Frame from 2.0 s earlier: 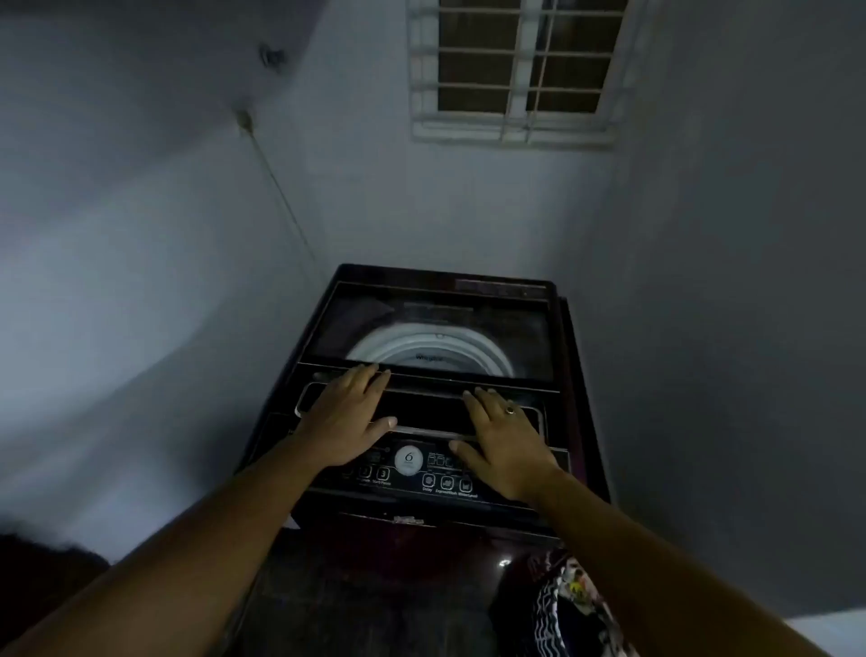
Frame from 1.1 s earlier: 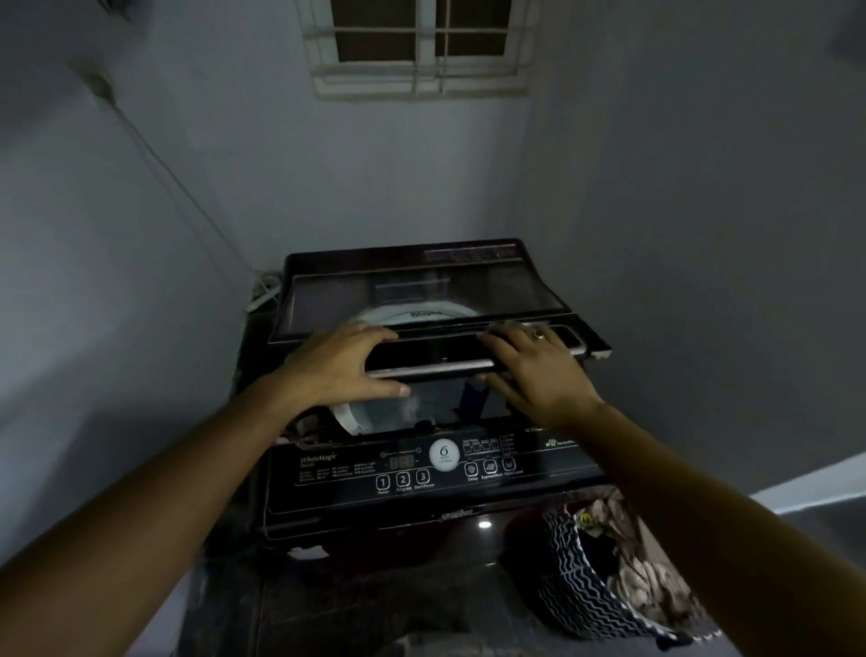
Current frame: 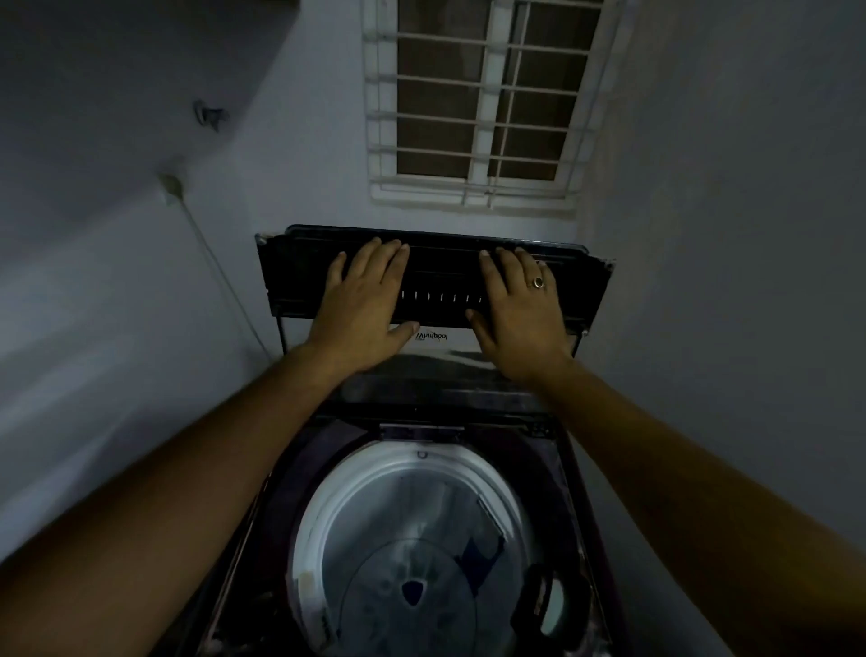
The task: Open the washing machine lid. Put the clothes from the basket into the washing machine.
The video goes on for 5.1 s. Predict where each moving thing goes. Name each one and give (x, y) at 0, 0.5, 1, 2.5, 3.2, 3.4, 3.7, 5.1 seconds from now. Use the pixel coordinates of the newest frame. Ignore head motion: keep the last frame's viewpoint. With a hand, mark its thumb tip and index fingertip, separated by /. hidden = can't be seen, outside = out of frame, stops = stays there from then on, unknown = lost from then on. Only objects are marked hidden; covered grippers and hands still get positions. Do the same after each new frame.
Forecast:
washing machine lid: (433, 332) (437, 313) (437, 321) (402, 361) stops
left hand: (418, 324)/(401, 249) (421, 300)/(409, 225) (414, 328)/(411, 257) outside outside outside outside outside
right hand: (473, 310)/(491, 256) (465, 287)/(481, 236) (475, 320)/(486, 269) outside outside outside outside outside

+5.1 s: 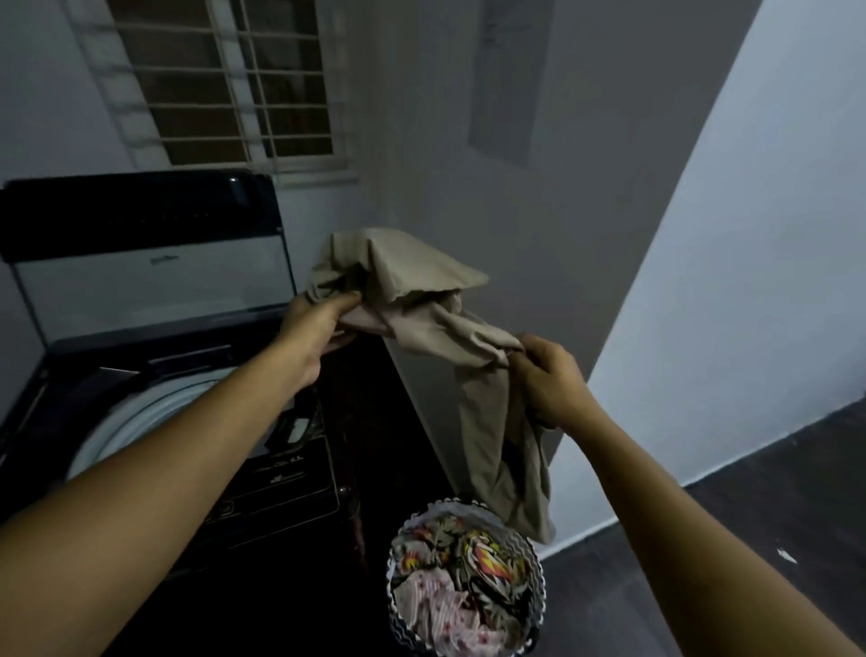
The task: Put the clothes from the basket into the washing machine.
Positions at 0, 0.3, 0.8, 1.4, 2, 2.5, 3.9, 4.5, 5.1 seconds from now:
beige trousers: (440, 329) (414, 312) (266, 297) (140, 373) (185, 437) (226, 449) hidden hidden hidden
pink striped garment: (444, 612) (444, 612) (444, 612) (444, 612) (444, 612) (444, 612) (444, 612) (445, 600) (475, 560)
left hand: (363, 299)/(360, 291) (322, 277)/(331, 295) (155, 213)/(153, 204) (85, 355)/(94, 358) (150, 418)/(163, 415) (188, 435)/(195, 427) (450, 453)/(456, 443) (429, 589)/(428, 582) (438, 569)/(444, 534)
right hand: (514, 349)/(503, 361) (504, 305)/(490, 317) (339, 272)/(333, 286) (181, 311)/(169, 318) (212, 402)/(212, 402) (241, 436)/(245, 428) (493, 467)/(484, 461) (441, 618)/(461, 595) (486, 549)/(487, 551)

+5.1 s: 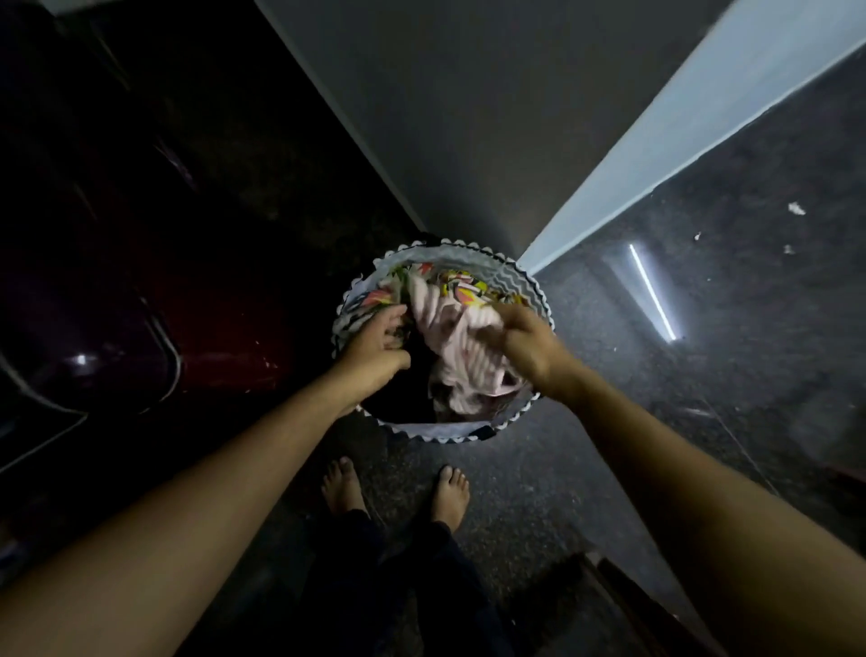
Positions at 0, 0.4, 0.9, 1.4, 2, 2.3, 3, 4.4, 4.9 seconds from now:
pink striped garment: (463, 350) (505, 308) hidden hidden hidden hidden outside hidden hidden
left hand: (407, 361)/(407, 308) (508, 277)/(499, 245) unknown
right hand: (479, 325)/(480, 328) (548, 202)/(545, 161) (652, 145)/(600, 45) unknown

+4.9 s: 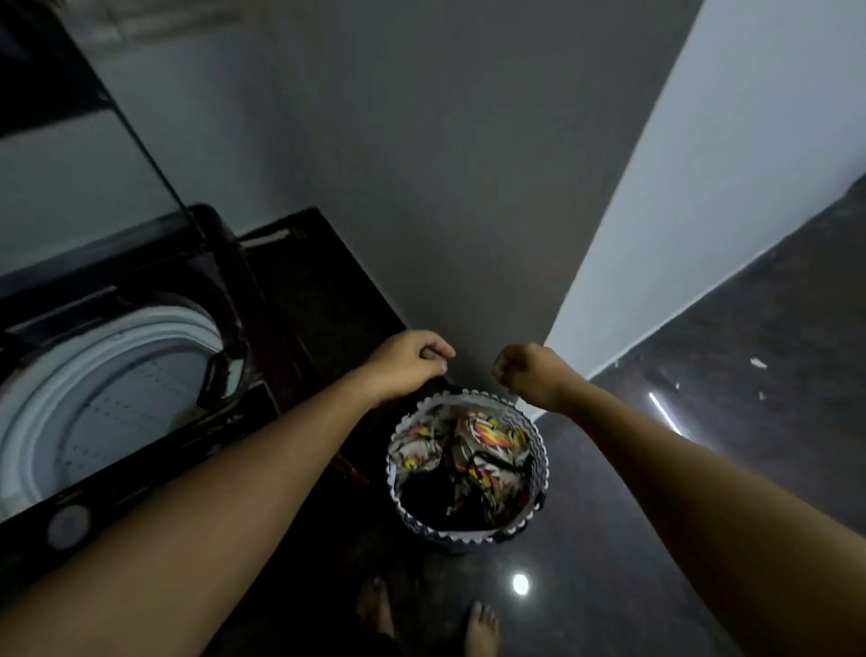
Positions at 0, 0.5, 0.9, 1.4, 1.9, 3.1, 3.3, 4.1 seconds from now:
dark navy trousers: (433, 499) (433, 499) (445, 499) (455, 469) (492, 445) (520, 332) (517, 348) (544, 344)
left hand: (442, 368)/(453, 361) (450, 453)/(453, 444) (423, 497)/(432, 498) (455, 443)/(452, 436) (476, 462)/(479, 421) (500, 222)/(489, 208) (458, 262)/(434, 260) (510, 339)/(475, 263)
right hand: (509, 381)/(497, 381) (486, 452)/(489, 444) (460, 491)/(461, 483) (461, 481)/(454, 463) (522, 442)/(508, 429) (549, 370)/(516, 349) (574, 330)/(534, 303) (608, 195)/(581, 179)

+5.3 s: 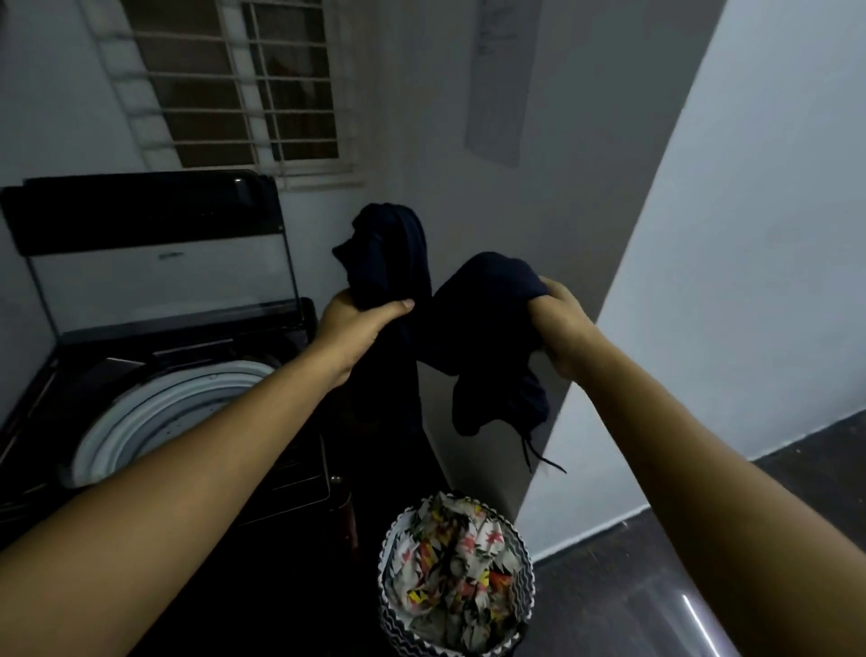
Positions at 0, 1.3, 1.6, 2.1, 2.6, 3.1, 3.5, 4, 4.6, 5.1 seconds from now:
dark navy trousers: (447, 322) (175, 390) (200, 424) (217, 435) (227, 436) (227, 436) (227, 436) hidden hidden hidden
left hand: (418, 297)/(387, 280) (153, 372)/(150, 371) (162, 410)/(166, 424) (171, 430)/(167, 433) (199, 355)/(208, 353) (325, 305)/(335, 300) (447, 364)/(455, 359) (462, 485)/(462, 483) (421, 550)/(415, 540) (438, 579)/(427, 573)
right hand: (521, 301)/(501, 284) (227, 379)/(234, 380) (254, 407)/(255, 402) (258, 429)/(254, 418) (228, 359)/(228, 356) (364, 314)/(369, 315) (494, 376)/(491, 377) (499, 504)/(499, 507) (453, 559)/(459, 542) (489, 593)/(490, 596)

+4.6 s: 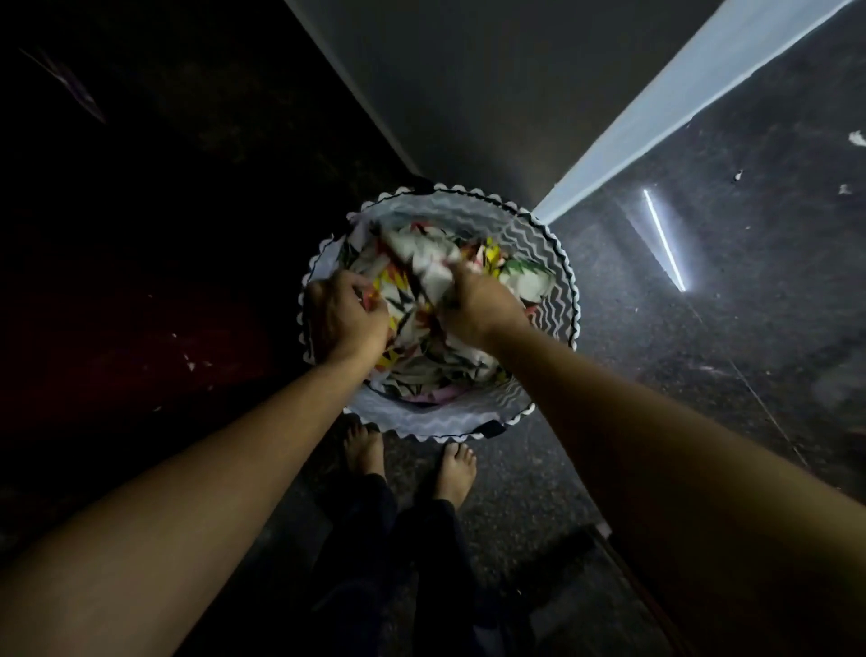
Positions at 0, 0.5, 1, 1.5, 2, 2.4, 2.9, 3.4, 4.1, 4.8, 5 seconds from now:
colourful patterned sheet: (422, 305) (451, 333) (558, 316) hidden hidden hidden hidden hidden hidden hidden hidden
left hand: (376, 301)/(363, 286) (417, 336)/(398, 325) (629, 205)/(587, 109) unknown
right hand: (437, 303)/(441, 268) (511, 344)/(509, 341) (507, 367)/(628, 75) unknown

